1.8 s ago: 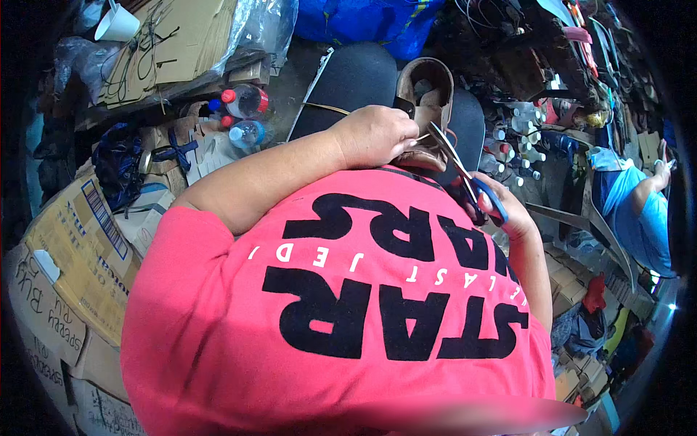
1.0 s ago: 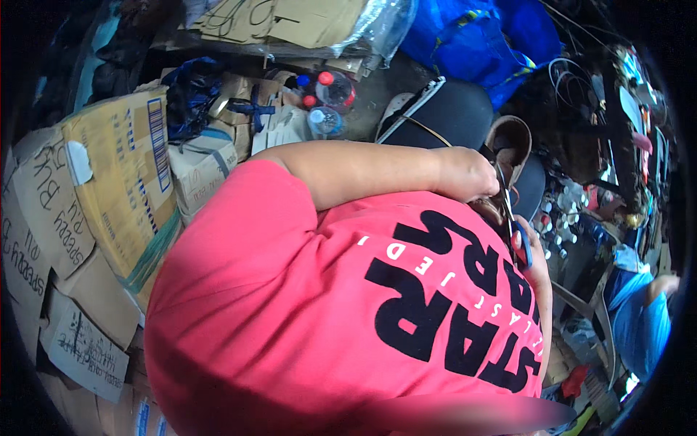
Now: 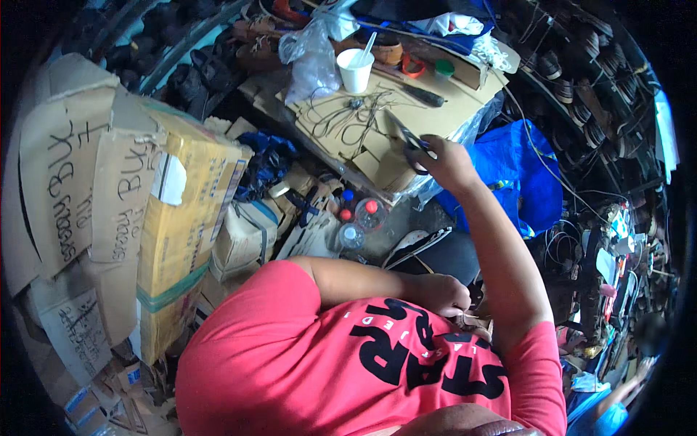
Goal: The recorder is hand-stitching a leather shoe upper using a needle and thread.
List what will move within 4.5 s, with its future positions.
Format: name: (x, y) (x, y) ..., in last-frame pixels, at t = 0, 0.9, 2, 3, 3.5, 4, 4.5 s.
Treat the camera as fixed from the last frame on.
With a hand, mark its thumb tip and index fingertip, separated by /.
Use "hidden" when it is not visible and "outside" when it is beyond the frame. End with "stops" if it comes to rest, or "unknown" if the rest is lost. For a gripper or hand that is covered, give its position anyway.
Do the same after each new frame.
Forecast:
tan thread with needle: (426, 265) (508, 238) (483, 276) (476, 275) (478, 275) (505, 296) (515, 357)
left hand: (457, 318)/(456, 311) (495, 245)/(497, 246) unknown
right hand: (417, 152)/(422, 140) (512, 275)/(508, 259) (510, 288)/(505, 287) (500, 288)/(495, 285) (506, 291)/(499, 289) (541, 315)/(537, 312) (503, 356)/(506, 352)

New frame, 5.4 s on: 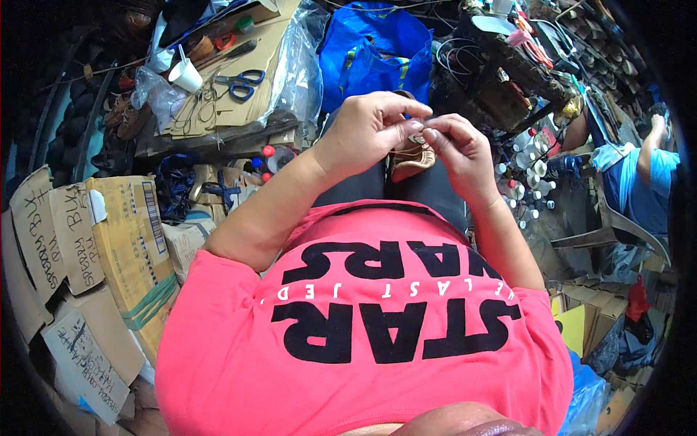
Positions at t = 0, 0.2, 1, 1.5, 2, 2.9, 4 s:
brown leather shoe upper: (412, 156) (412, 156) (412, 156) (412, 156) (412, 156) (412, 156) (402, 130)
tan thread with needle: (420, 131) (420, 133) (417, 153) (415, 164) (389, 111) (447, 148) hidden
left hand: (418, 126)/(419, 119) (415, 128)/(418, 122) (413, 147)/(414, 143) (408, 157)/(411, 150) (300, 73)/(299, 67) (332, 131)/(336, 128) (417, 191)/(418, 155)
right hand: (425, 133)/(423, 130) (427, 130)/(420, 130) (425, 154)/(419, 154) (422, 159)/(414, 158) (475, 172)/(468, 180) (598, 166)/(594, 160) (454, 172)/(456, 154)

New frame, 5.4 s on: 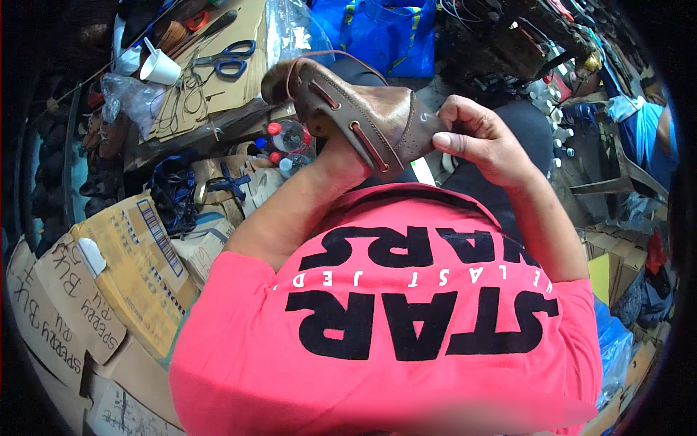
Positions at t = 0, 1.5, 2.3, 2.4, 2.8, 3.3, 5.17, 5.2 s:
brown leather shoe upper: (359, 114) (442, 102) (437, 110) (433, 107) (430, 110) (436, 106) (446, 109) (446, 110)
left hand: (389, 116)/(399, 115) (447, 67)/(470, 77) (417, 77)/(442, 84) (415, 73)/(436, 80) (406, 73)/(433, 82) (410, 67)/(438, 80) (432, 69)/(452, 84) (432, 68)/(452, 83)
right hand: (436, 142)/(451, 136) (483, 107)/(467, 104) (457, 83)/(449, 90) (457, 85)/(448, 88) (458, 104)/(448, 97) (451, 102)/(436, 93) (458, 110)/(451, 108) (458, 110)/(451, 107)

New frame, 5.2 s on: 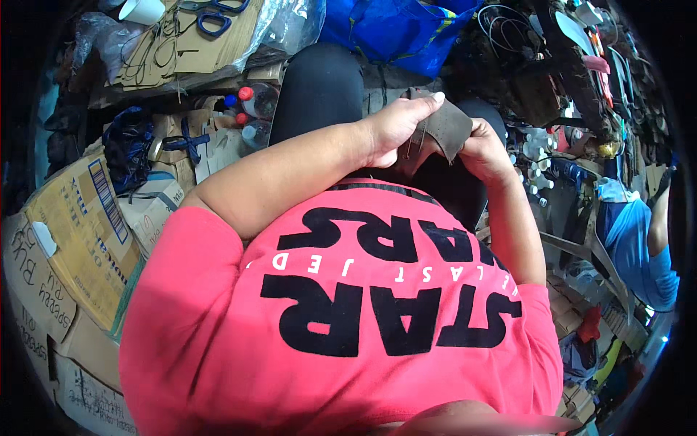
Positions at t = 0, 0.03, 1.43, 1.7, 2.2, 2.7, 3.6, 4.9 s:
brown leather shoe upper: (435, 131) (435, 131) (433, 139) (431, 132) (420, 136) (425, 138) (424, 137) (418, 133)
tan thread with needle: hidden hidden hidden hidden hidden hidden (442, 177) (414, 171)
left hand: (438, 92)/(453, 115) (438, 92)/(453, 115) (440, 105)/(453, 124) (435, 94)/(448, 114) (432, 89)/(445, 110) (438, 122)/(442, 123) (437, 147)/(446, 133) (410, 132)/(424, 130)
right hand: (447, 143)/(440, 137) (447, 143)/(440, 136) (458, 146)/(446, 126) (457, 131)/(453, 120) (448, 101)/(451, 91) unknown

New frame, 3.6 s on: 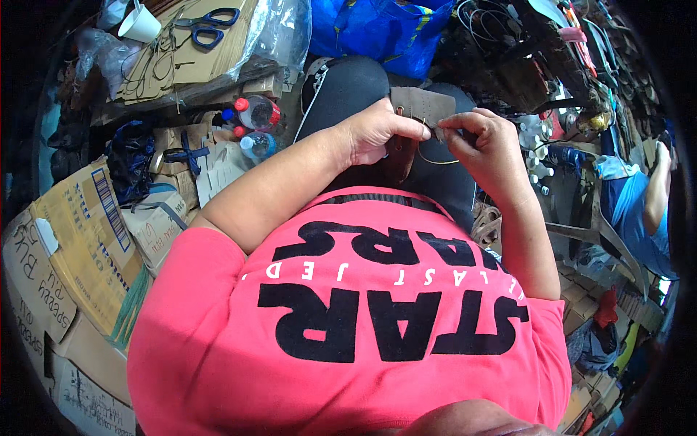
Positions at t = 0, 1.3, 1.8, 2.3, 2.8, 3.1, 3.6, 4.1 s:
tan thread with needle: (436, 161) (408, 161) (404, 162) (407, 164) (399, 156) (394, 157) (397, 145) (400, 153)
left hand: (427, 133)/(435, 119) (399, 122)/(413, 119) (399, 120)/(413, 119) (405, 126)/(417, 121) (376, 102)/(370, 100) (394, 112)/(396, 107) (347, 101)/(352, 98) (368, 57)/(372, 53)
right hand: (448, 134)/(446, 125) (422, 131)/(421, 131) (432, 145)/(422, 133) (437, 136)/(436, 125) (442, 108)/(444, 109) (418, 105)/(412, 112) (422, 111)/(420, 119) (421, 114)/(409, 114)

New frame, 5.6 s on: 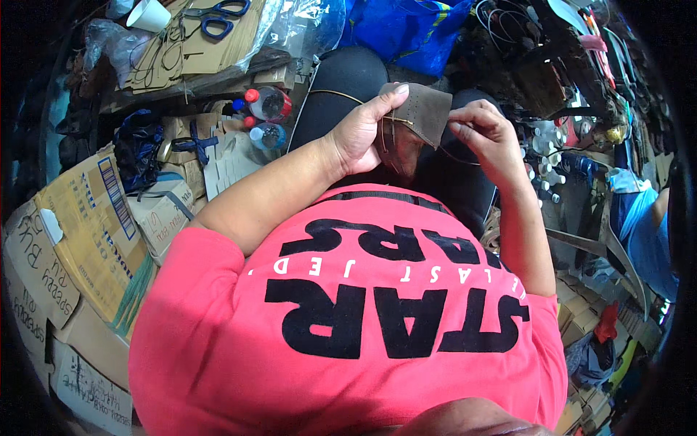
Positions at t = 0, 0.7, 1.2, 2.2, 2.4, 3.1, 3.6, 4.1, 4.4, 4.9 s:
brown leather shoe upper: (414, 123) (417, 121) (423, 124) (428, 129) (430, 130) (425, 129) stops
tan thread with needle: (399, 121) (399, 119) (404, 122) (412, 130) (417, 132) (437, 167) (470, 143) (420, 125) (373, 111) (360, 116)
left hand: (402, 86)/(426, 100) (405, 89)/(427, 100) (417, 97)/(437, 112) (427, 113)/(438, 121) (429, 111)/(442, 119) (430, 111)/(440, 122) (378, 56)/(400, 81) (304, 79)/(294, 80) (145, 100)/(144, 103) (45, 144)/(62, 122)
right hand: (455, 128)/(451, 120) (442, 133)/(438, 126) (442, 135)/(431, 120) (439, 136)/(431, 127) (447, 134)/(444, 125) (574, 125)/(575, 105) (561, 185)/(563, 180) (513, 189)/(519, 195) (506, 192)/(513, 199) (498, 197)/(500, 200)

